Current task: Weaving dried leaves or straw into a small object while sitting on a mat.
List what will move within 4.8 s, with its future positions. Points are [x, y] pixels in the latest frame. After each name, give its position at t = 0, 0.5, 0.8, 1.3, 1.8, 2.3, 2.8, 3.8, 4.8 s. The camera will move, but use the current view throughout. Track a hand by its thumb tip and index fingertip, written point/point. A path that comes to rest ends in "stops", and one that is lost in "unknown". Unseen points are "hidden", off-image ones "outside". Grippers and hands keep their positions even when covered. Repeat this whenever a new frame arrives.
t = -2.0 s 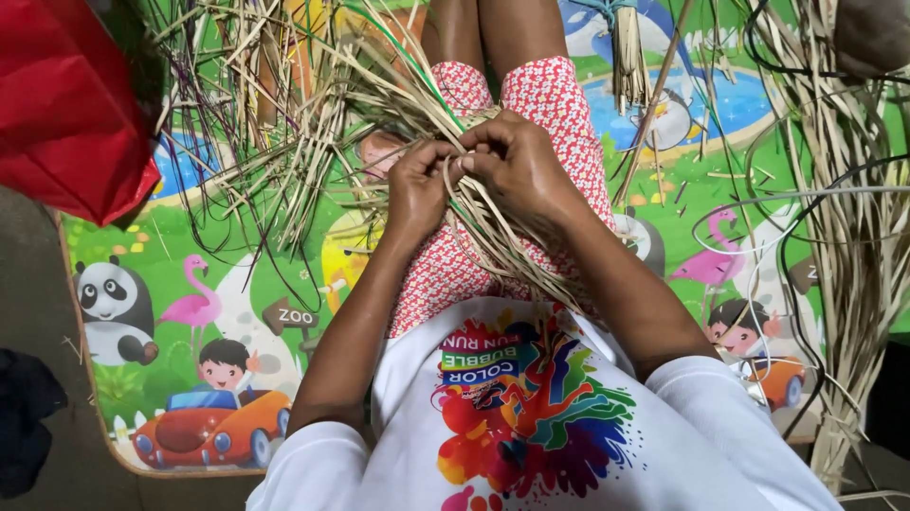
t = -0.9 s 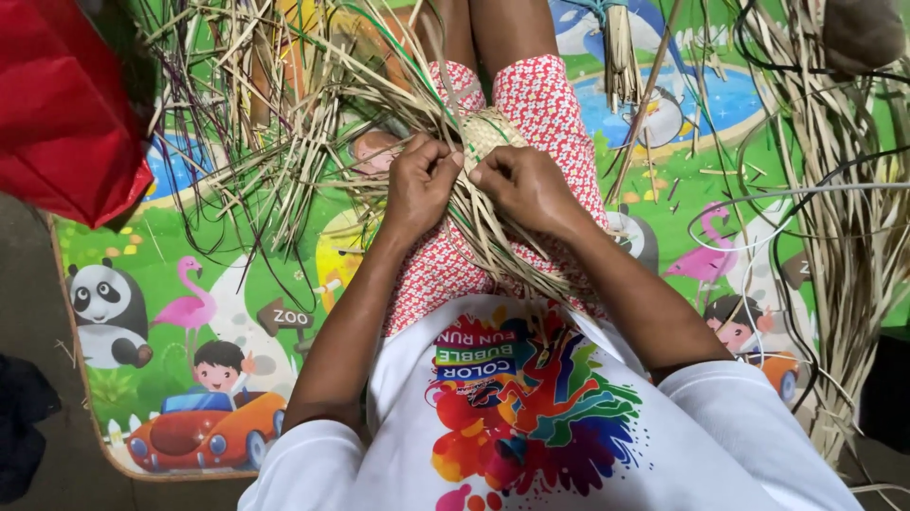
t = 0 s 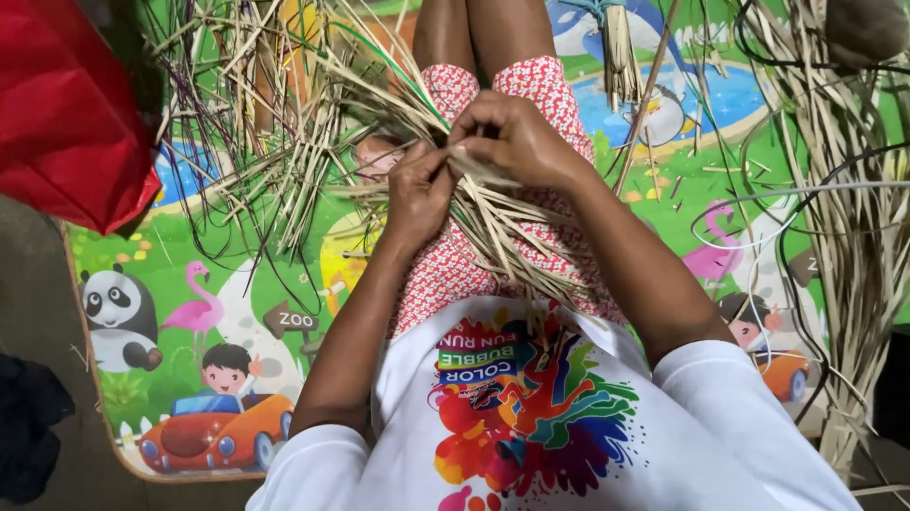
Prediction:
small woven straw piece with loose strands: [472, 162] [470, 167] [469, 165] [479, 151] [486, 132] [497, 125] [505, 118] [500, 123] [497, 127]
left hand: [457, 165]/[465, 163] [450, 161]/[459, 158] [450, 162]/[460, 156] [448, 159]/[455, 159] [461, 146]/[462, 144] [485, 132]/[477, 138] [483, 132]/[483, 137] [458, 145]/[466, 125] [443, 92]/[441, 96]
right hand: [462, 150]/[460, 145] [461, 152]/[458, 157] [462, 126]/[472, 130] [518, 81]/[513, 60] [487, 170]/[490, 171] [486, 167]/[498, 180] [483, 149]/[490, 169] [481, 152]/[495, 166] [475, 164]/[486, 175]

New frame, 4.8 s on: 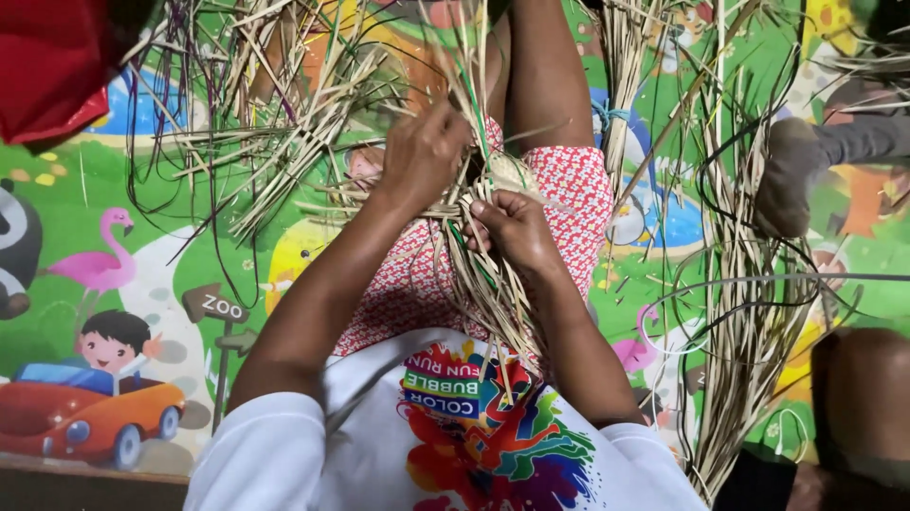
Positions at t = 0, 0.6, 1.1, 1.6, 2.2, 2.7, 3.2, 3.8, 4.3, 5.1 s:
left hand: [462, 131]/[459, 134] [471, 188]/[467, 188] [464, 193]/[469, 192] [453, 190]/[465, 173] [467, 188]/[469, 182] [458, 185]/[470, 189] [463, 181]/[469, 166] [484, 178]/[471, 183] [484, 175]/[472, 186] [480, 178]/[464, 155]
right hand: [473, 203]/[479, 217] [473, 198]/[483, 216] [475, 200]/[482, 214] [474, 201]/[481, 212] [474, 199]/[479, 203] [477, 207]/[479, 213] [477, 205]/[478, 201] [474, 222]/[472, 208] [752, 406]/[677, 314] [500, 175]/[496, 169]

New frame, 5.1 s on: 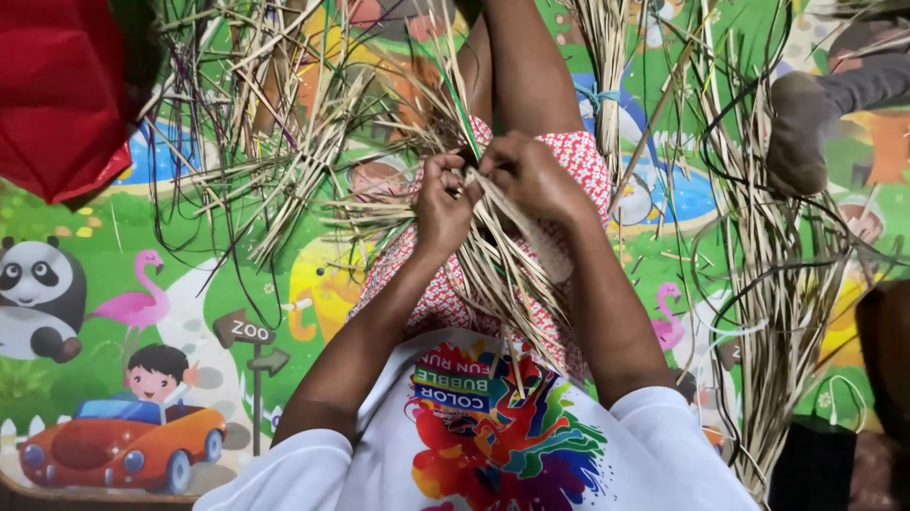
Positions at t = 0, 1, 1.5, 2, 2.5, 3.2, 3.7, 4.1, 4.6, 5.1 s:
left hand: [477, 185]/[458, 165] [457, 196]/[458, 184] [470, 201]/[467, 189] [458, 204]/[459, 197] [450, 202]/[460, 197] [455, 202]/[458, 198] [461, 202]/[465, 203] [460, 208]/[461, 210] [453, 200]/[456, 203] [459, 193]/[461, 203]
right hand: [494, 180]/[490, 174] [431, 238]/[496, 149] [439, 227]/[500, 151] [443, 230]/[495, 154] [475, 200]/[481, 185] [470, 235]/[466, 224] [480, 222]/[479, 223] [482, 191]/[474, 183] [474, 241]/[470, 237] [486, 220]/[484, 226]

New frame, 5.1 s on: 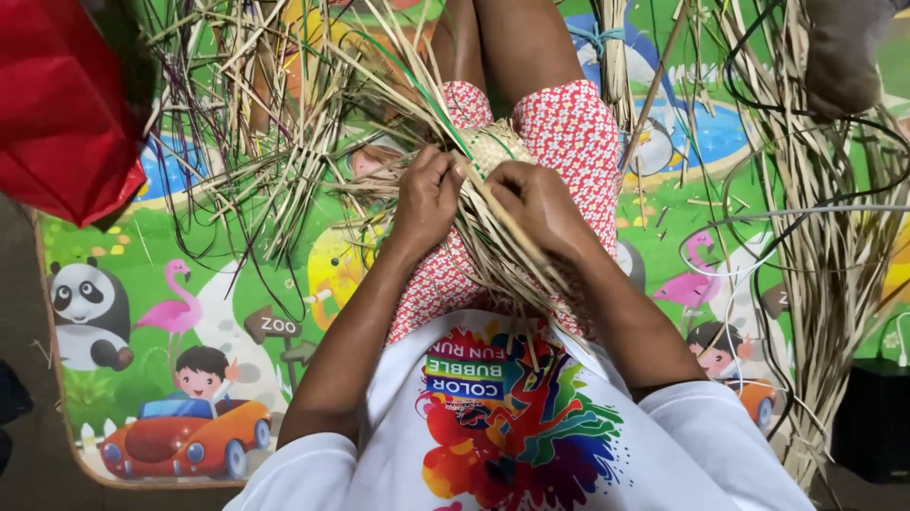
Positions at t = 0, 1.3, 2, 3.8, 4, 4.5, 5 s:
small woven straw piece with loose strands: [486, 153] [461, 169] [482, 155] [489, 142] [487, 146] stops
left hand: [458, 164]/[462, 174] [450, 163]/[458, 173] [477, 167]/[455, 186] [362, 151]/[366, 154] [453, 170]/[451, 167] [459, 161]/[448, 152] [449, 173]/[462, 171]
right hand: [490, 187]/[490, 194] [458, 165]/[467, 165] [466, 196]/[495, 203] [484, 170]/[498, 175] [477, 172]/[493, 178] [470, 179]/[484, 183] [470, 188]/[473, 187]

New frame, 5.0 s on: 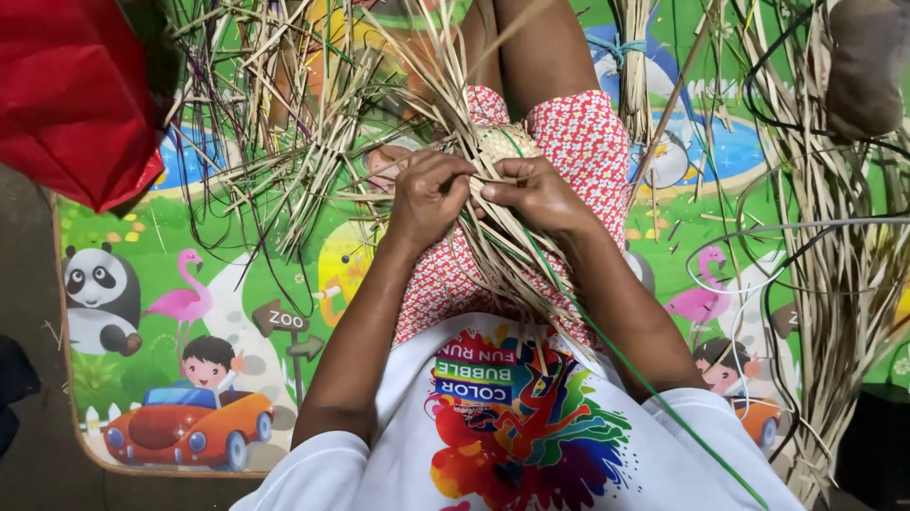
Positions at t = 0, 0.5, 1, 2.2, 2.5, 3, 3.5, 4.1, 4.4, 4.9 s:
small woven straw piece with loose strands: [495, 152] [496, 151] [499, 155] [340, 23] [449, 76] [488, 180] [481, 179] [499, 178] [506, 170] [485, 176]
left hand: [461, 176]/[474, 174] [458, 172]/[470, 164] [476, 161]/[472, 161] outside [426, 98]/[403, 106] [479, 183]/[473, 168] [485, 176]/[470, 166] [495, 176]/[489, 166] [506, 167]/[490, 166] [479, 200]/[467, 189]
right hand: [481, 192]/[484, 190] [483, 193]/[486, 186] [476, 204]/[486, 200] [524, 145]/[430, 199] [483, 55]/[465, 57] [546, 92]/[542, 70] [480, 158]/[460, 138] [492, 128]/[492, 129] [443, 356]/[413, 331] [467, 216]/[504, 127]

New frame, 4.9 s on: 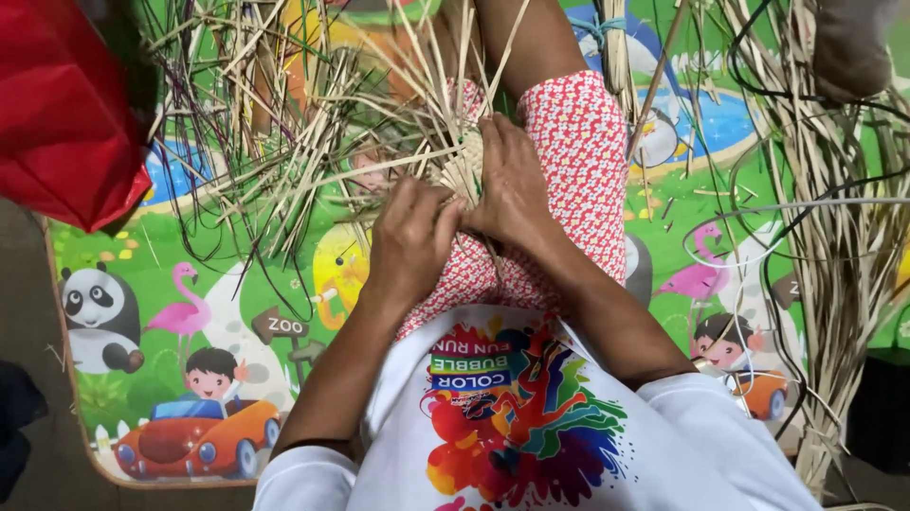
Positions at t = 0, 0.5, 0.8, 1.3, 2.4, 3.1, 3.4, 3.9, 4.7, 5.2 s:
small woven straw piece with loose strands: [466, 170] [465, 172] [463, 172] [457, 172] [491, 156] [488, 153] [486, 147] [478, 160] [483, 148] [480, 167]
left hand: [460, 196]/[447, 185] [452, 169]/[443, 163] [446, 178]/[440, 172] [452, 178]/[453, 180] [463, 174]/[469, 171] [459, 169]/[466, 167] [465, 174]/[470, 173] [458, 172]/[458, 184] stops
right hand: [454, 211]/[483, 117] [446, 222]/[486, 119] [445, 222]/[483, 122] [452, 179]/[458, 146] [480, 198]/[482, 188] [484, 197]/[486, 195] [482, 174]/[483, 182] [461, 159]/[461, 148] [482, 173]/[484, 184] [467, 154]/[464, 138]

